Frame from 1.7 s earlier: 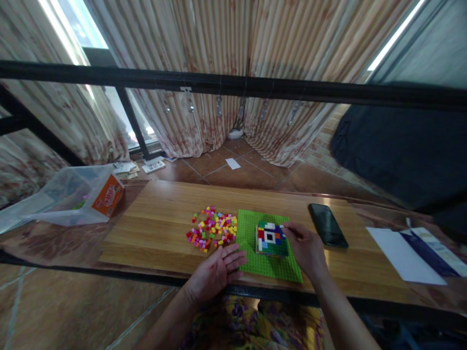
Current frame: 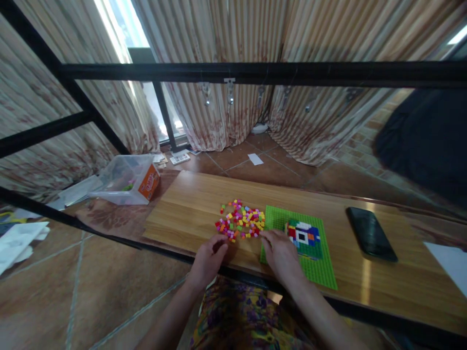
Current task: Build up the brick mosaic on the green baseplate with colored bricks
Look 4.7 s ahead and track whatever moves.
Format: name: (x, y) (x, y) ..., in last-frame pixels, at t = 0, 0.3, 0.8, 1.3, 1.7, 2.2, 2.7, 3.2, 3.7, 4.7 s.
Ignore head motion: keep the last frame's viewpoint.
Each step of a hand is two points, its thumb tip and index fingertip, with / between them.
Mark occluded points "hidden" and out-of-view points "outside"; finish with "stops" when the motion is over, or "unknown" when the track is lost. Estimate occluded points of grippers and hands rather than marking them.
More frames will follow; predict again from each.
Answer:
small lime green brick: hidden hidden hidden hidden hidden hidden hidden hidden (275, 234) (315, 224)
left hand: (228, 247)/(229, 240) (230, 243)/(233, 236) (236, 241)/(238, 233) (245, 242)/(246, 246) (236, 235)/(236, 240) (234, 233)/(238, 235) (228, 235)/(230, 239) (231, 228)/(231, 226) (234, 222)/(232, 223) (240, 217)/(235, 219)
right hand: (264, 238)/(257, 238) (264, 235)/(258, 235) (259, 234)/(253, 227) (249, 246)/(246, 232) (247, 251)/(247, 245) (246, 253)/(245, 248) (245, 231)/(240, 231) (241, 228)/(240, 228) (278, 237)/(276, 234) (315, 227)/(314, 223)

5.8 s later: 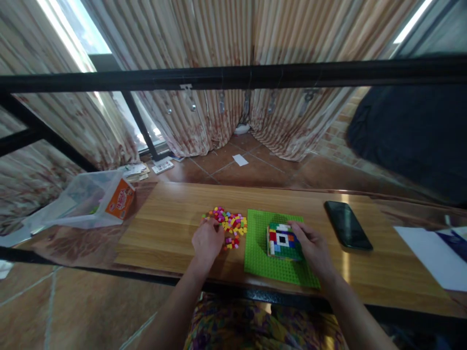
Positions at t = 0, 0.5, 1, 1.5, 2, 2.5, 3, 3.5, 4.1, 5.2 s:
small lime green brick: hidden hidden (278, 254) (297, 222) (294, 225) hidden hidden hidden hidden hidden
small lime green brick: hidden hidden hidden hidden hidden hidden hidden (275, 275) (302, 229) hidden
left hand: (220, 227)/(219, 227) (223, 228)/(224, 226) (279, 255)/(279, 259) (257, 244)/(255, 244) (230, 238)/(229, 238) (202, 220)/(203, 219) (211, 223)/(215, 221) (275, 273)/(273, 258) (254, 259)/(251, 254) (236, 243)/(237, 240)
right hand: (292, 226)/(286, 224) (308, 234)/(303, 229) (282, 261)/(272, 254) (302, 224)/(296, 224) (295, 224)/(293, 225) (294, 227)/(292, 227) (313, 239)/(311, 235) (280, 282)/(268, 268) (305, 232)/(299, 227) (305, 236)/(302, 227)

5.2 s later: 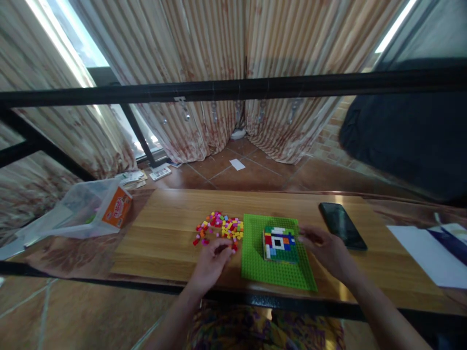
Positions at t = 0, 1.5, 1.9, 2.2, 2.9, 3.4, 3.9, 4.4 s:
small lime green brick: hidden (282, 262) (294, 256) (300, 237) (295, 236) hidden hidden hidden
left hand: (232, 247)/(234, 245) (280, 264)/(284, 269) (288, 259)/(294, 257) (279, 253)/(285, 248) (288, 257)/(293, 238) (291, 259)/(294, 237) (292, 259)/(293, 238) (257, 261)/(260, 244)
right hand: (300, 238)/(298, 230) (289, 270)/(282, 260) (301, 259)/(295, 254) (304, 240)/(298, 237) (296, 237)/(296, 233) (297, 238)/(297, 234) (296, 239)/(297, 235) (307, 248)/(308, 244)

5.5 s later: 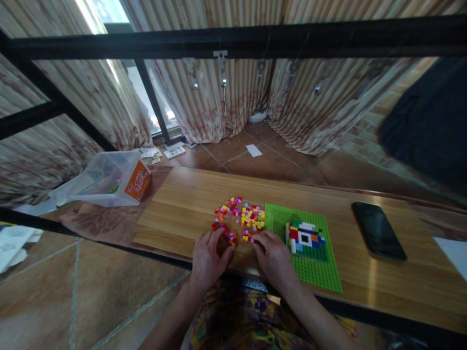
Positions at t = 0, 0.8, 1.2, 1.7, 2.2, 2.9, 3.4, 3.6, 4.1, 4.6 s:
lime green brick: hidden hidden (297, 246) (345, 238) (343, 235) (336, 236) (331, 236) (284, 227) hidden hidden
right hand: (257, 243)/(251, 241) (244, 237)/(238, 238) (283, 233)/(275, 229) (326, 229)/(319, 227) (323, 229)/(320, 227) (321, 228)/(317, 224) (313, 225)/(308, 220) (275, 222)/(267, 220) (246, 203)/(245, 205) (245, 205)/(242, 206)

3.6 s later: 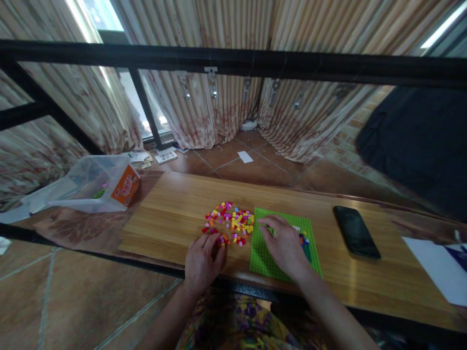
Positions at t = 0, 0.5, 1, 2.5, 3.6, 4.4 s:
right hand: (263, 226)/(256, 223) (237, 208)/(236, 210) (235, 209)/(233, 211) (304, 237)/(300, 233) unknown

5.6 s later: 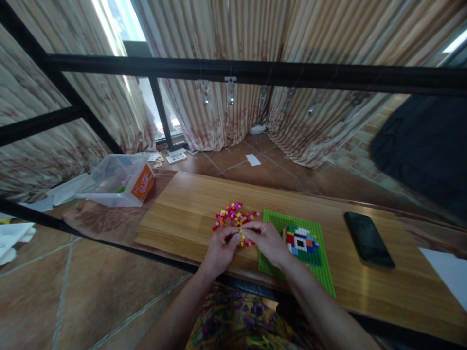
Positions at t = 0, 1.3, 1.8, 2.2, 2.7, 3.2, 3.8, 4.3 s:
small lime green brick: (240, 230) (234, 233) (238, 239) (280, 253) hidden hidden hidden hidden
left hand: (242, 235)/(243, 240) (235, 236)/(234, 238) (237, 239)/(236, 243) (277, 254)/(277, 258) (298, 248)/(299, 238) (304, 246)/(306, 237) (305, 248)/(308, 239) (246, 245)/(247, 237)
right hand: (241, 231)/(238, 231) (239, 234)/(235, 233) (242, 243)/(235, 236) (284, 257)/(278, 251) (305, 236)/(304, 235) (314, 233)/(313, 231) (307, 231)/(308, 227) (301, 232)/(299, 226)

